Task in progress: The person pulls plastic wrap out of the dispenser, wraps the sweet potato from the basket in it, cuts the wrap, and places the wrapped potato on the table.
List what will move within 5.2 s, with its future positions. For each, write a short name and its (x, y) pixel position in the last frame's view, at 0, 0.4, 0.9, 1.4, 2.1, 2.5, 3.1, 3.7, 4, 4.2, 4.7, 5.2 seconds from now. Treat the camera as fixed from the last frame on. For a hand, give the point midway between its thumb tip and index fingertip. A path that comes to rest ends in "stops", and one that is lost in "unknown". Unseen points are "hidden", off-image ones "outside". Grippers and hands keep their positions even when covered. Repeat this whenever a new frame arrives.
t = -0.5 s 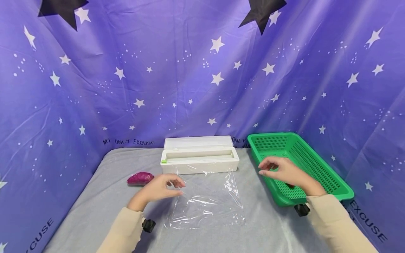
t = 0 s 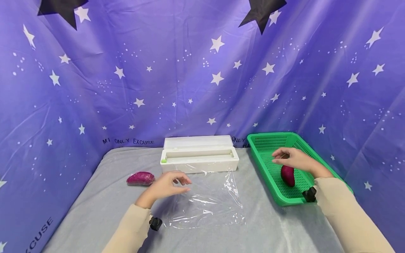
purple sweet potato: (288, 176) (288, 176) (288, 176) (288, 176) (286, 174) (285, 173) (282, 166) (275, 161) (269, 159) (263, 160) (247, 167) (240, 171)
left hand: (192, 188) (197, 187) (203, 185) (211, 183) (217, 183) (219, 182) (224, 179) (229, 178) (232, 173) (234, 171) (241, 166) (242, 168)
right hand: (277, 160) (285, 157) (293, 161) (294, 164) (293, 172) (291, 175) (288, 168) (281, 161) (274, 159) (269, 160) (254, 167) (245, 172)

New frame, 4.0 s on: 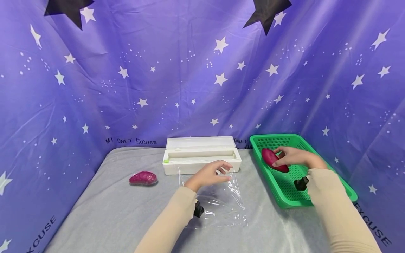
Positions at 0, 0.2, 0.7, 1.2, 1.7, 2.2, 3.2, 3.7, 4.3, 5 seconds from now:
purple sweet potato: (274, 161) (269, 162) (254, 168) (245, 171) (238, 171) (231, 171) (220, 179) (211, 192) (209, 207) (209, 212)
left hand: (235, 174) (237, 173) (243, 167) (245, 170) (237, 170) (230, 170) (216, 178) (208, 193) (204, 210) (205, 215)
right hand: (277, 161) (272, 161) (257, 169) (248, 173) (248, 175) (245, 176) (232, 182) (224, 194) (222, 209) (222, 215)

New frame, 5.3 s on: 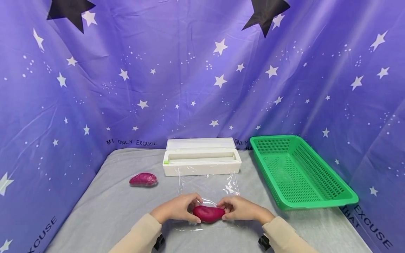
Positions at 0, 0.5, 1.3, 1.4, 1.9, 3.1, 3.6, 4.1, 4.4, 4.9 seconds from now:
purple sweet potato: (209, 214) (208, 214) (208, 214) (208, 214) (208, 214) (209, 211) (209, 209) (209, 206) (209, 204) (209, 202)
left hand: (203, 214) (194, 211) (192, 232) (192, 231) (191, 229) (197, 209) (197, 204) (197, 201) (197, 199) (195, 194)
right hand: (223, 215) (231, 214) (233, 230) (233, 230) (233, 228) (228, 213) (228, 209) (227, 206) stops

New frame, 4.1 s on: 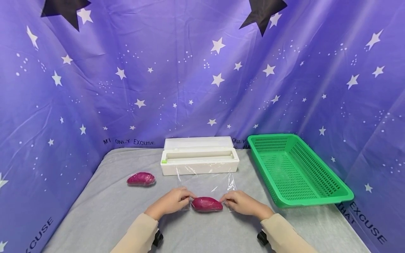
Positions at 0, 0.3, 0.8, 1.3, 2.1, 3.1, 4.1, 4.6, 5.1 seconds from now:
purple sweet potato: (207, 204) (207, 203) (207, 201) (208, 202) (207, 200) (207, 200) (206, 195) (206, 191) (206, 189)
clear plastic wrap sheet: (207, 191) (207, 191) (207, 190) (208, 190) (207, 189) (207, 188) (206, 186) (206, 184) (206, 182)
left hand: (195, 200) (195, 198) (193, 193) (204, 197) (205, 201) (205, 202) (202, 198) (202, 193) (203, 189)
right hand: (226, 205) (225, 204) (225, 204) (225, 204) (227, 200) (215, 204) (214, 198) (214, 193) (214, 190)

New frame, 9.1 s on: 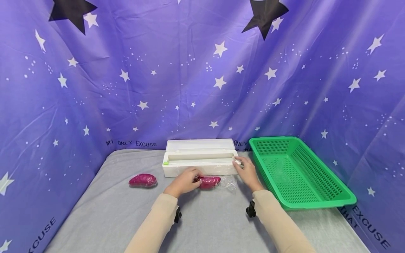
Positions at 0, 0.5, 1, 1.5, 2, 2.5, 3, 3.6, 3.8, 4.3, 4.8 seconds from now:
small green cutter slider: (166, 163) (166, 163) (166, 163) (166, 163) (166, 163) (169, 163) (172, 163) (173, 164) stops
left hand: (205, 180) (203, 177) (187, 164) (174, 164) (171, 165) (173, 165) (174, 165) stops

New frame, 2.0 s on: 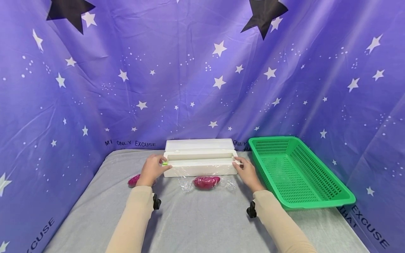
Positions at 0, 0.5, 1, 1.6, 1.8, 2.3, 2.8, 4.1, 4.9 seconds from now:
small green cutter slider: (165, 163) (168, 163) (171, 163) (173, 164) (173, 164) (173, 163) (175, 163) (181, 163) (184, 162)
left hand: (171, 165) (172, 165) (173, 165) (174, 165) (174, 165) (176, 165) (176, 165) (184, 166) (185, 165)

